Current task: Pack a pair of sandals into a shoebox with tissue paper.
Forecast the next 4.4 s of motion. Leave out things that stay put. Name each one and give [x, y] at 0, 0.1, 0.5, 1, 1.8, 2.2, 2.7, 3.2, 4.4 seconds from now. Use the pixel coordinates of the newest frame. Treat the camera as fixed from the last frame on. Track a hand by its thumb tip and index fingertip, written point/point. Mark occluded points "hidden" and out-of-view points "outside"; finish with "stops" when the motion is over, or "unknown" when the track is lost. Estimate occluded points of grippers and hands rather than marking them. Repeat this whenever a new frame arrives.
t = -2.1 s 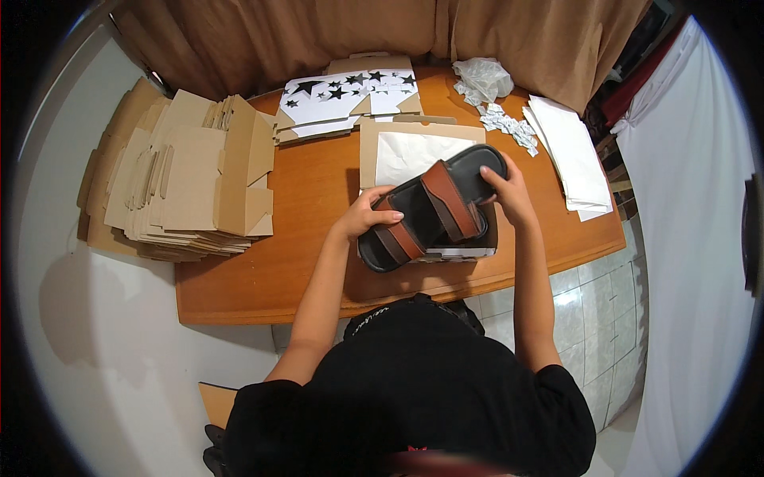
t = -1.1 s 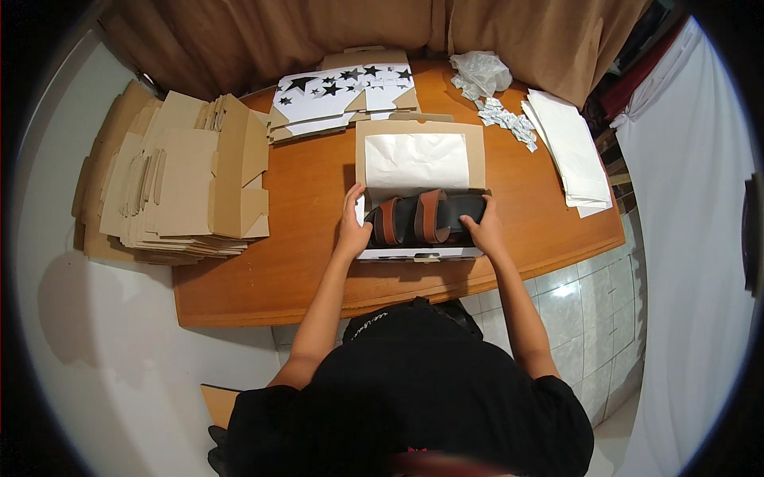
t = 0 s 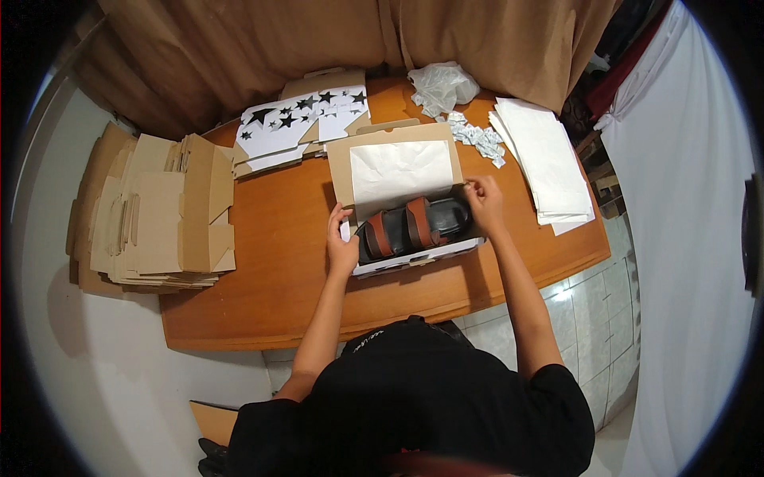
star-patterned shoebox: [413, 222] [420, 213] stops
white tissue paper sheet: [401, 172] [401, 172] [398, 172] [400, 176] [417, 202] [409, 208] [404, 208] [401, 203] [411, 204]
small white silica gel packet: hidden hidden [496, 167] [473, 172] hidden hidden hidden hidden hidden
left hand: [354, 236]/[352, 211] [361, 228]/[361, 205] [384, 183]/[368, 167] [387, 172]/[371, 167] [386, 219]/[387, 207] [385, 233]/[377, 216] [382, 231]/[385, 215] [436, 236]/[433, 225] [441, 248]/[432, 234]
right hand: [468, 189]/[471, 181] [490, 171]/[492, 166] [493, 167]/[506, 166] [478, 174]/[481, 167] [472, 177]/[470, 183] [470, 207]/[473, 198] [470, 210]/[468, 204] [440, 227]/[439, 223] [492, 184]/[490, 174]

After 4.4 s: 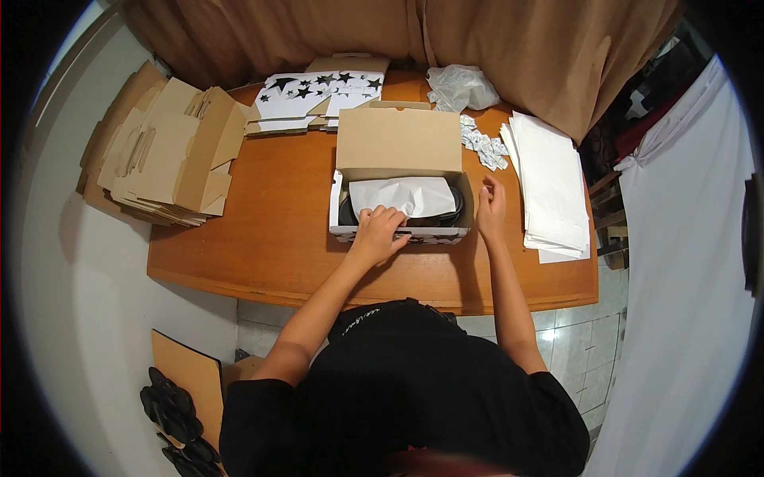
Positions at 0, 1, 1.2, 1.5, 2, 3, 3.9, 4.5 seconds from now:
left hand: [408, 240]/[402, 223] [405, 227]/[405, 215] [395, 226]/[393, 220] [391, 232]/[383, 223] [368, 244]/[354, 231] [346, 170]/[337, 163] [349, 223]/[329, 203] [334, 206]/[321, 195]
right hand: [478, 189]/[479, 179] [469, 149]/[465, 151] [477, 144]/[465, 140] [483, 178]/[459, 177] [484, 201]/[471, 188] [454, 206]/[446, 193] [445, 225]/[463, 195] [446, 222]/[459, 197]

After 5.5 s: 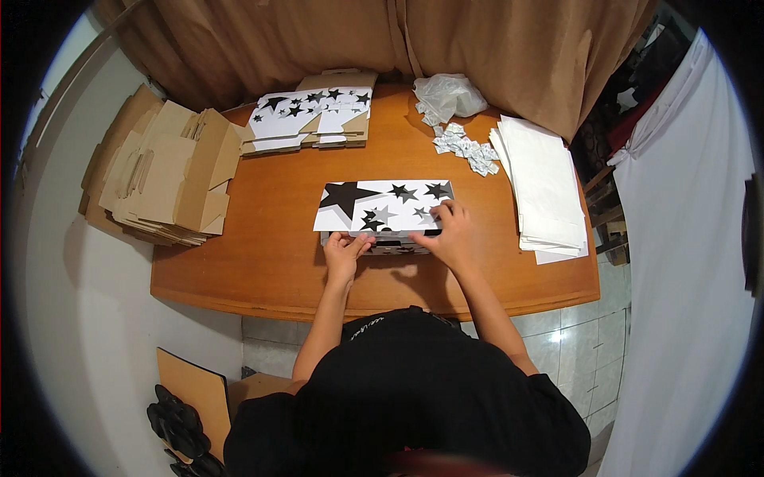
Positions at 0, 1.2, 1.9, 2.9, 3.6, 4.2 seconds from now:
star-patterned shoebox: [386, 212] [388, 204] [388, 205] [399, 195] stops
left hand: [363, 233]/[357, 230] [386, 263]/[389, 239] [363, 233]/[353, 221] [382, 219]/[398, 212] stops
right hand: [418, 231]/[436, 212] [408, 227]/[421, 200] [413, 235]/[412, 210] [410, 233]/[404, 226] [408, 226]/[408, 219] [410, 226]/[416, 222]

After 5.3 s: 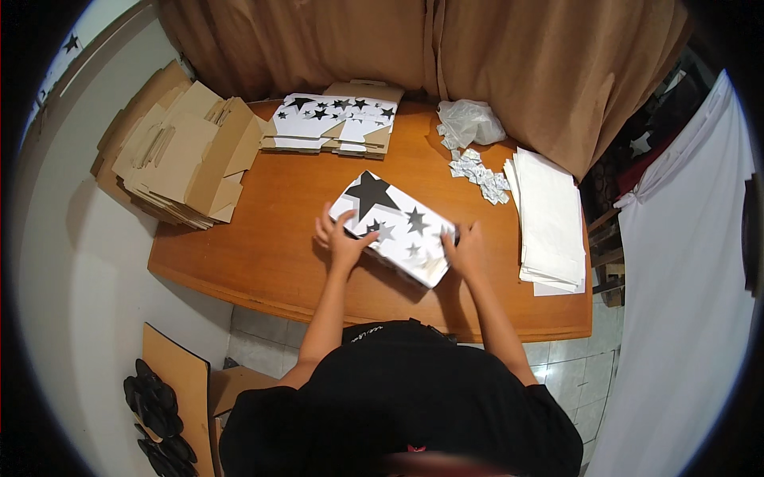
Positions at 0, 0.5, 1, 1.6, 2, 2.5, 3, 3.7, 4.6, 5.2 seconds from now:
star-patterned shoebox: [393, 229] [356, 247] [322, 265] [179, 399] outside hidden hidden hidden hidden hidden
left hand: [377, 235]/[354, 216] [315, 264]/[322, 264] [301, 313]/[296, 293] [206, 450]/[192, 426] outside unknown
right hand: [444, 235]/[456, 227] [378, 306]/[382, 262] [343, 339]/[349, 290] [238, 442]/[208, 399] outside unknown

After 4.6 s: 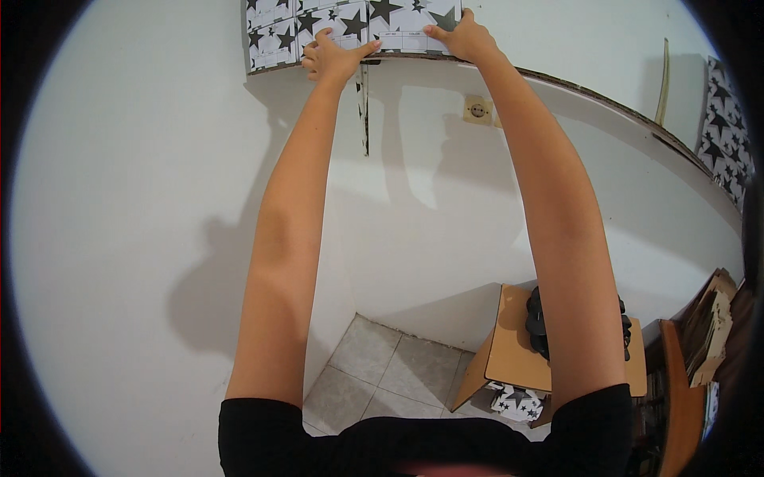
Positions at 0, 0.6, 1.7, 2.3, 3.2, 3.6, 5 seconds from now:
right hand: [418, 31]/[465, 17] [419, 41]/[461, 22] [700, 337]/[705, 328] unknown

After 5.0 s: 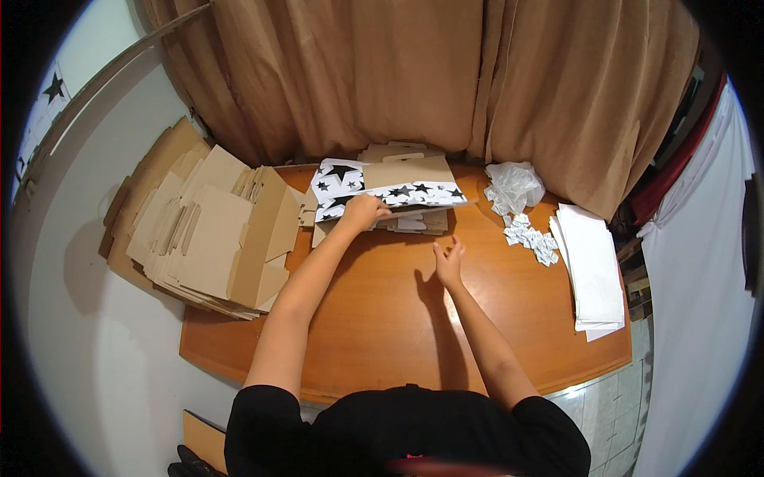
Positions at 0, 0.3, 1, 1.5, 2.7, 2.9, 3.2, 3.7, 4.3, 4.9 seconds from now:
star-patterned folding shoebox blank: [389, 200] [403, 213] [420, 277] [409, 318] [403, 313] stops
left hand: [388, 212]/[383, 210] [396, 191]/[393, 187] [346, 274]/[315, 244] [340, 317]/[336, 302] [364, 331]/[351, 321] [357, 333]/[346, 328] [355, 336]/[344, 336] [367, 336]/[339, 290] [366, 337]/[361, 298] [379, 360]/[359, 294]
right hand: [435, 244]/[455, 233] [424, 244]/[436, 241] [491, 264]/[497, 253] [455, 263]/[451, 255] [465, 306]/[478, 306] [471, 300]/[480, 302] [471, 302]/[487, 285] [470, 312]/[477, 289] [497, 318]/[513, 312] [451, 317]/[463, 295]

